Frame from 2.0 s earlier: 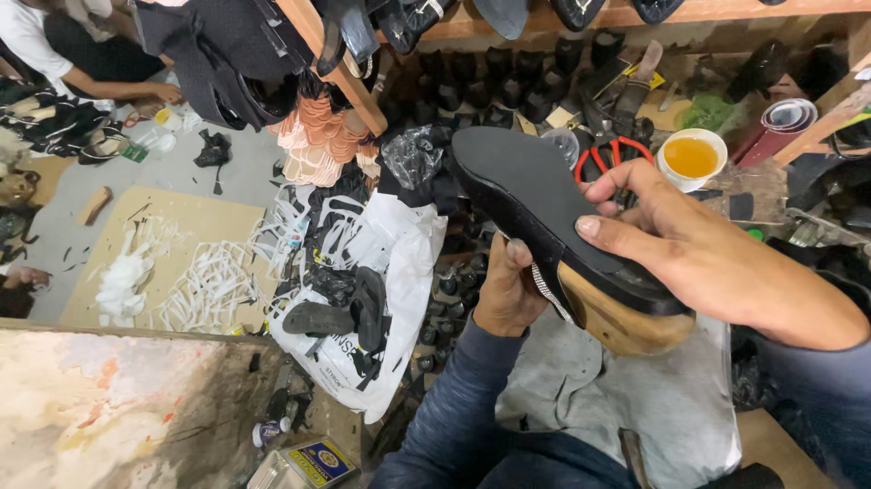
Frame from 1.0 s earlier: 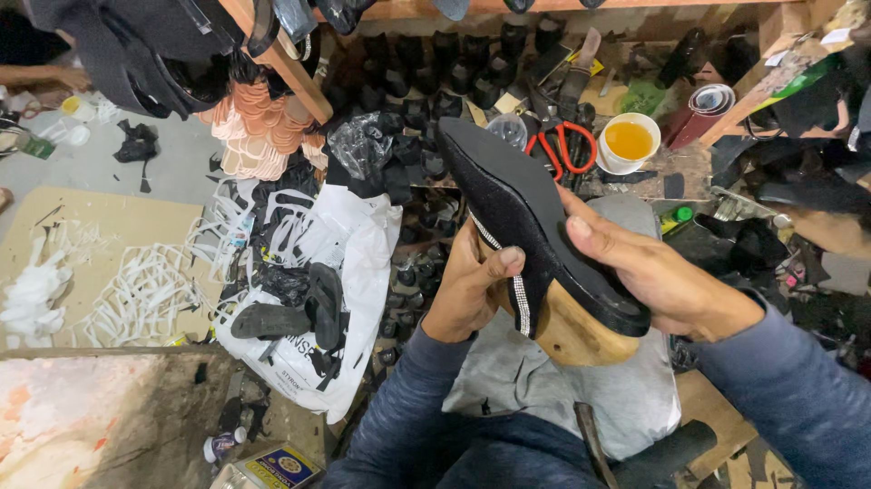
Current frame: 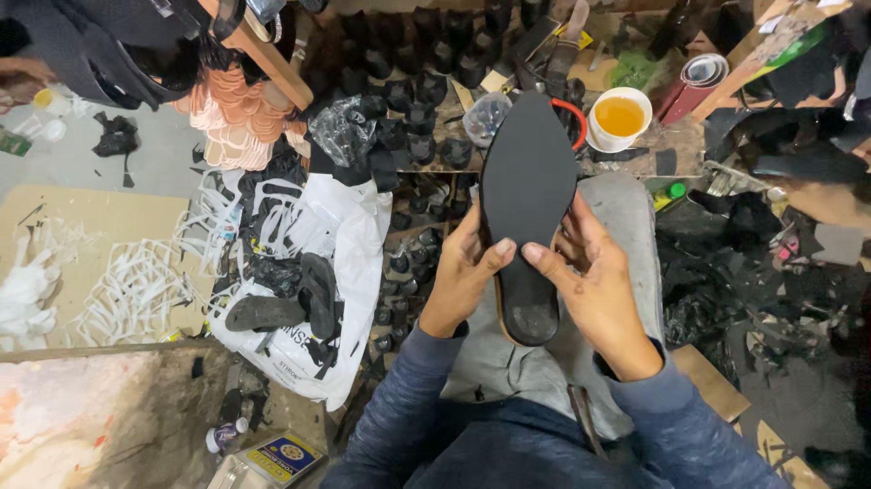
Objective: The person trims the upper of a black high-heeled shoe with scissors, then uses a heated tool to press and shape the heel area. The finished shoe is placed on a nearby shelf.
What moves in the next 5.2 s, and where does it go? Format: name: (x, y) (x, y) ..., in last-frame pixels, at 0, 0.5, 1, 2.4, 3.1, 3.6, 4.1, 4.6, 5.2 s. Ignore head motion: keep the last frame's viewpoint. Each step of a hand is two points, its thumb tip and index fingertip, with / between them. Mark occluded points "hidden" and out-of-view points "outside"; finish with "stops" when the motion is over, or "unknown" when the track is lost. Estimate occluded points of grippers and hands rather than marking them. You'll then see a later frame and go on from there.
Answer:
black pointed shoe on a wooden last: (527, 215) (541, 219) (556, 222) (579, 187) (593, 201) (606, 214) (618, 213) (589, 165) (571, 161)
left hand: (509, 240)/(499, 188) (510, 227)/(523, 202) (516, 219)/(544, 200) (542, 191)/(539, 158) (583, 199)/(584, 168) (602, 203)/(605, 190) (627, 177)/(623, 151) (593, 193)/(564, 134) (574, 210)/(548, 127)
right hand: (528, 249)/(561, 178) (566, 229)/(584, 173) (591, 233)/(612, 168) (626, 186)/(607, 148) (633, 188)/(603, 143) (639, 188)/(594, 170) (636, 165)/(608, 157) (595, 171)/(613, 113) (568, 196)/(594, 110)

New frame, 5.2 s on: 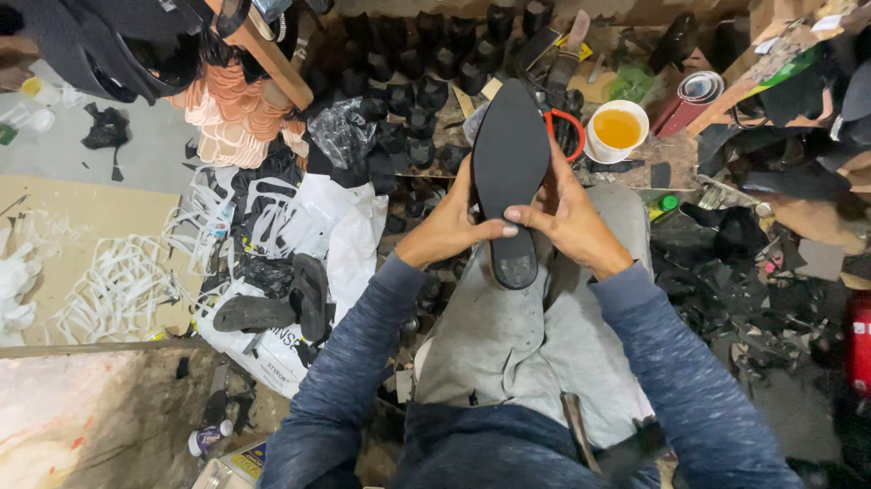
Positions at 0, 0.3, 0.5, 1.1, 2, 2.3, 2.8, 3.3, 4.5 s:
black pointed shoe on a wooden last: (512, 181) (505, 178) (505, 182) (500, 281) (596, 233) (599, 270) (581, 328) (573, 316) (568, 302)
cobbler's hammer with a black handle: (584, 437) (584, 437) (584, 437) (584, 437) (656, 394) (709, 436) (706, 412) (689, 390) (668, 342)
left hand: (513, 233)/(491, 145) (505, 236)/(487, 143) (503, 239)/(486, 147) (454, 260)/(489, 243) (584, 215)/(604, 220) (597, 262)/(612, 258) (585, 329)/(599, 322) (576, 317)/(591, 307) (574, 307)/(583, 291)
right hand: (507, 218)/(536, 129) (508, 228)/(533, 134) (508, 236)/(530, 138) (533, 126)/(526, 119) (678, 404)/(645, 344) (729, 452)/(682, 393) (684, 400)/(661, 379) (660, 377)/(648, 362) (634, 325)/(631, 318)

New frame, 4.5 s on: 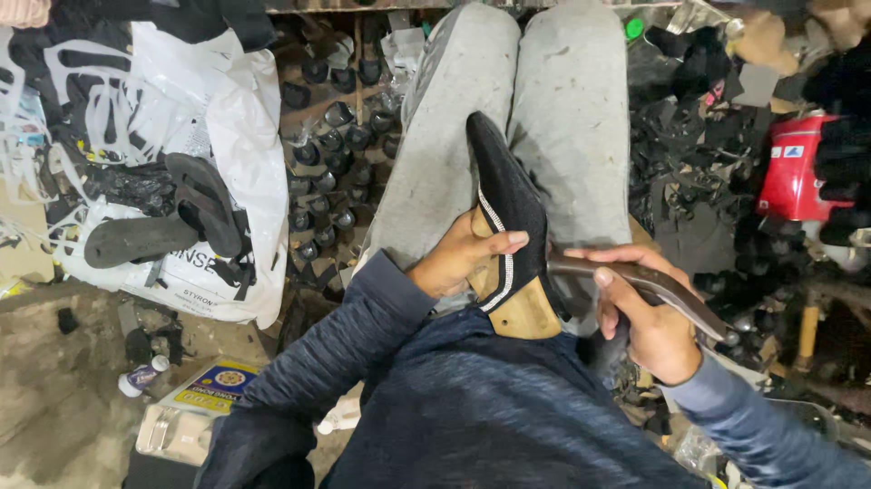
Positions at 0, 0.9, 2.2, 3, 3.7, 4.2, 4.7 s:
black pointed shoe on a wooden last: (509, 231) (501, 206) (525, 228) (529, 190) (512, 142) (507, 143) (636, 179)
cobbler's hammer with a black handle: (640, 283) (639, 168) (646, 264) (675, 180) (658, 81) (646, 25) (764, 136)
left hand: (518, 238)/(527, 212) (512, 213)/(524, 191) (532, 65)/(568, 121) (523, 32)/(564, 100) outside/(558, 64) outside/(553, 66) outside/(704, 75)
right hand: (601, 266)/(594, 253) (583, 161)/(577, 151) (654, 258)/(632, 242) (631, 157)/(620, 148) (605, 56)/(592, 53) (588, 8)/(578, 6) (813, 130)/(782, 103)

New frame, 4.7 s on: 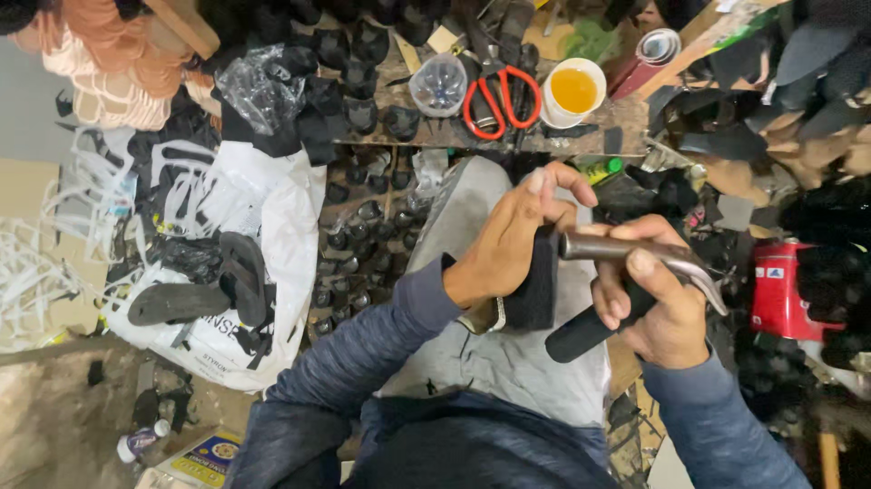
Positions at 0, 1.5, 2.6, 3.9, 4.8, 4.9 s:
black pointed shoe on a wooden last: (528, 283) (526, 329) (526, 303) (519, 281) stops
cobbler's hammer with a black handle: (637, 261) (640, 442) (647, 439) (621, 391) (633, 321) (635, 315)
left hand: (533, 183)/(573, 222) (535, 326)/(508, 295) (546, 315)/(527, 293) (534, 308)/(518, 277) (532, 322)/(518, 288) (531, 323)/(515, 288)
right hand: (642, 261)/(627, 242) (625, 439)/(617, 410) (605, 421)/(607, 405) (593, 370)/(593, 357) (597, 313)/(591, 305) (594, 310)/(590, 301)

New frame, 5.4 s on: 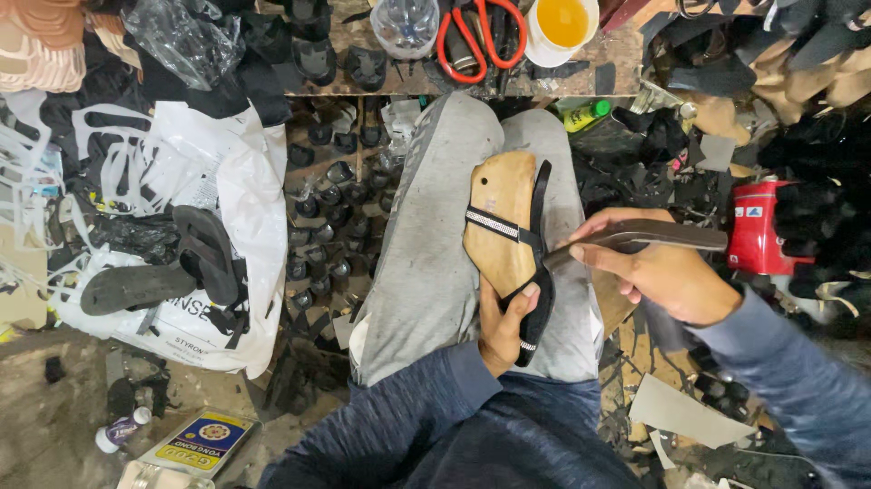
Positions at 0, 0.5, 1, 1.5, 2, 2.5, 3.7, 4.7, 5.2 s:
black pointed shoe on a wooden last: (512, 251) (517, 257) (522, 258) (518, 253) (523, 251) (522, 242) (531, 206) (537, 190) (531, 164)
cobbler's hammer with a black handle: (636, 238) (648, 251) (662, 266) (659, 247) (657, 240) (644, 255) (644, 176) (706, 229) (717, 236)
left hand: (528, 291)/(508, 257) (534, 293)/(520, 254) (538, 297)/(523, 261) (533, 294)/(514, 254) (539, 293)/(518, 251) (539, 285)/(520, 245) (548, 245)/(545, 213) (490, 161)/(475, 112) (481, 128)/(417, 90)
right hand: (577, 252)/(577, 249) (586, 259)/(586, 253) (603, 278)/(602, 274) (603, 264)/(594, 257) (592, 264)/(594, 263) (596, 250)/(592, 239) (600, 172)/(601, 165) (631, 235)/(657, 178) (665, 220)/(675, 179)

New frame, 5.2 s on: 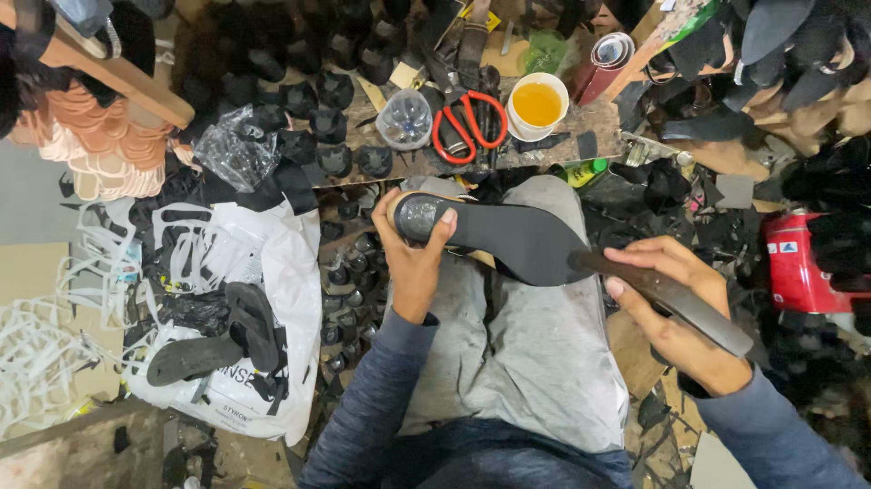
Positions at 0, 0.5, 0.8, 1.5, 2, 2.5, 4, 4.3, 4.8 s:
black pointed shoe on a wooden last: (497, 240) (501, 201) (516, 205) (500, 227) (473, 211) (445, 223) (498, 237) (498, 221) (494, 220)
cobbler's hammer with a black handle: (660, 296) (633, 224) (636, 198) (621, 278) (529, 230) (490, 223) (606, 279) (650, 289) (717, 284)
left hand: (447, 216)/(396, 190) (454, 185)/(414, 158) (463, 188)/(423, 160) (453, 206)/(416, 181) (448, 204)/(417, 182) (413, 220)/(404, 201) (446, 231)/(406, 203) (434, 225)/(397, 205) (428, 221)/(392, 200)
right hand: (614, 284)/(615, 248) (580, 217)/(577, 195) (578, 206)/(573, 181) (577, 278)/(568, 252) (492, 239)/(485, 209) (452, 243)/(462, 221) (598, 302)/(597, 290) (634, 305)/(626, 288) (672, 290)/(650, 294)

